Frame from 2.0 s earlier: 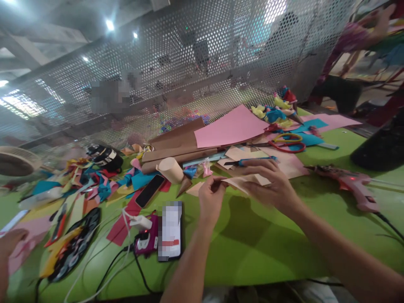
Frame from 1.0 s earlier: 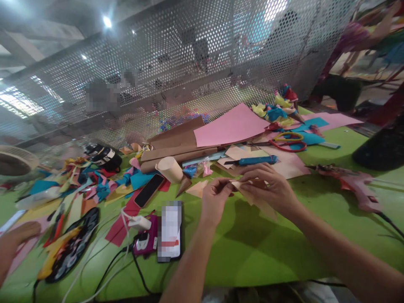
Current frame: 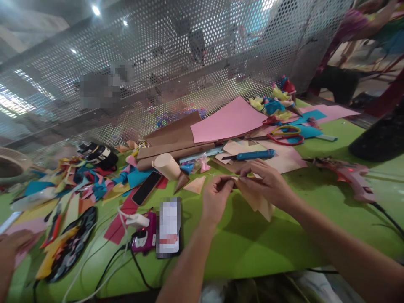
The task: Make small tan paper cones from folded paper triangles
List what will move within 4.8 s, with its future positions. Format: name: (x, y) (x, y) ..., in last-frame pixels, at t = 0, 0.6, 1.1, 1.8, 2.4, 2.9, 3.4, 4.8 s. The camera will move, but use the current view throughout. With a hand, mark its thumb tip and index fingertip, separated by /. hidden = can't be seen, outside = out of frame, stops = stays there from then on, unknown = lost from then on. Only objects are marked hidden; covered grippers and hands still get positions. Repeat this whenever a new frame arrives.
tan paper sheet: (254, 197) (253, 197) (254, 197) (251, 178) (248, 176) (246, 179) stops
left hand: (236, 180)/(235, 180) (236, 180)/(234, 181) (236, 179)/(234, 180) (221, 172)/(219, 174) (222, 173)/(221, 176) (230, 179)/(232, 181) (229, 178)/(234, 180) (232, 181)/(236, 180)
right hand: (239, 176)/(241, 181) (238, 177)/(241, 181) (239, 176)/(242, 182) (248, 165)/(247, 163) (249, 166)/(253, 169) (246, 171)/(251, 173) (247, 169)/(253, 172) (244, 174)/(250, 176)

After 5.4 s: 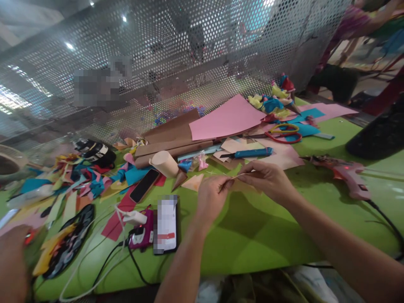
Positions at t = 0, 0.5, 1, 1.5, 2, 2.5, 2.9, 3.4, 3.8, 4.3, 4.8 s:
tan paper sheet: (242, 183) (243, 186) (243, 174) (243, 179) (234, 171) (234, 171) (237, 172) (247, 188) (246, 190) (240, 176) (241, 173)
left hand: (232, 181)/(236, 181) (232, 180)/(236, 183) (226, 176)/(230, 176) (227, 176)/(231, 175) (217, 171)/(220, 167) (219, 170)/(222, 170) (220, 171)/(222, 171) (232, 176)/(235, 178) (234, 176)/(237, 178) (219, 171)/(223, 171) (224, 174)/(228, 166)
right hand: (236, 176)/(240, 179) (235, 177)/(237, 179) (243, 167)/(240, 163) (241, 168)/(238, 167) (240, 170)/(238, 161) (249, 164)/(238, 159) (248, 167)/(241, 153) (241, 172)/(233, 175) (241, 173)/(231, 174) (248, 168)/(243, 159) (242, 173)/(235, 175)

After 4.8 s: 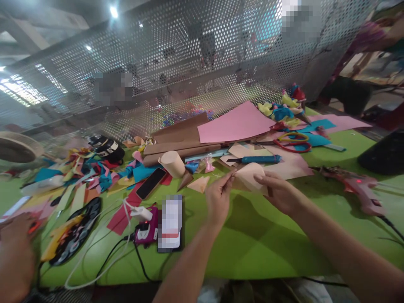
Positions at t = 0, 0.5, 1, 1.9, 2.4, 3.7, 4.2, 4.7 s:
tan paper sheet: (249, 177) (250, 176) (249, 174) (236, 168) (243, 170) (236, 185) (230, 180) (233, 183)
left hand: (232, 177)/(236, 169) (233, 179)/(240, 171) (231, 179)/(237, 168) (229, 176)/(232, 168) (235, 178)/(240, 171) (229, 174)/(230, 178) (220, 169)/(218, 172) (224, 173)/(222, 176)
right hand: (251, 176)/(243, 178) (247, 178)/(242, 177) (247, 177)/(242, 175) (242, 180)/(238, 173) (242, 180)/(235, 176) (244, 178)/(245, 177) (252, 171)/(245, 169) (253, 176)/(249, 174)

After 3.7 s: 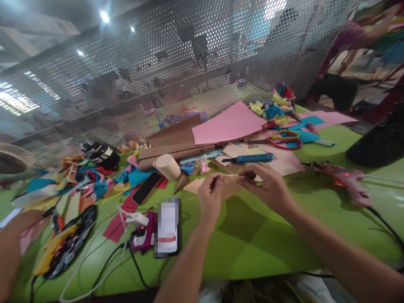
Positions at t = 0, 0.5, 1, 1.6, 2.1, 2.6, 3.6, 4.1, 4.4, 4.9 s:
left hand: (222, 175)/(225, 178) (214, 171)/(213, 173) (218, 174)/(217, 177) (219, 173)/(218, 179) (215, 172)/(216, 176) (219, 173)/(220, 178) (225, 175)/(224, 180) (216, 173)/(216, 176) (217, 172)/(217, 176) (221, 172)/(220, 177)
right hand: (237, 178)/(239, 177) (244, 171)/(238, 169) (245, 176)/(242, 174) (247, 174)/(244, 176) (243, 169)/(237, 169) (243, 170)/(243, 174) (238, 174)/(245, 183) (245, 173)/(237, 169) (239, 175)/(244, 177) (241, 172)/(247, 175)

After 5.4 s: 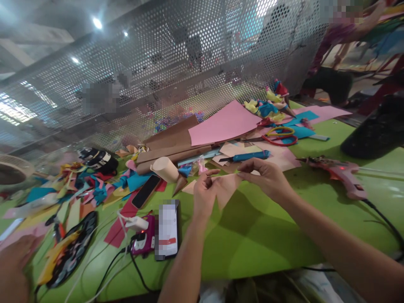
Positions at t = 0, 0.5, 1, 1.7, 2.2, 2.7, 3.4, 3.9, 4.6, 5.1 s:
tan paper sheet: (225, 187) (226, 189) (230, 186) (230, 179) (235, 187) (235, 180) (241, 190) (234, 186) (239, 186) (226, 175)
left hand: (223, 177)/(220, 175) (226, 180)/(221, 178) (228, 180)/(223, 179) (226, 181)/(228, 185) (230, 187)/(232, 191) (234, 179)/(232, 183) (236, 186)/(239, 195) (230, 182)/(229, 193) (235, 184)/(231, 195) (226, 176)/(226, 183)
right hand: (236, 173)/(239, 172) (240, 170)/(235, 167) (238, 171)/(240, 174) (234, 174)/(237, 177) (230, 181)/(234, 182) (235, 173)/(242, 176) (238, 168)/(243, 178) (231, 177)/(239, 183) (235, 171)/(240, 177) (230, 179)/(241, 186)

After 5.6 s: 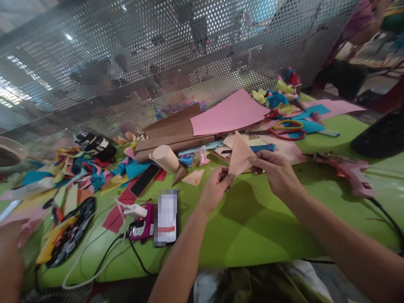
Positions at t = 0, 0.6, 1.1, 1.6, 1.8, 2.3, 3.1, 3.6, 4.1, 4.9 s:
tan paper sheet: (240, 155) (235, 158) (228, 173) (228, 169) (228, 171) (225, 176) (227, 171) (229, 171) (230, 171) (228, 164)
left hand: (238, 173)/(233, 176) (236, 171)/(232, 185) (228, 169)/(227, 172) (227, 171)/(227, 170) (225, 172)/(225, 171) (222, 169)/(227, 168) (230, 170)/(227, 171) (230, 168)/(227, 170) (232, 169)/(230, 172) (218, 164)/(221, 163)
right hand: (247, 157)/(253, 165) (241, 163)/(249, 171) (238, 169)/(240, 171) (240, 167)/(241, 166) (240, 169)/(238, 164) (243, 171)/(240, 170) (242, 168)/(236, 166) (240, 164)/(243, 172) (242, 164)/(247, 173) (235, 170)/(241, 178)

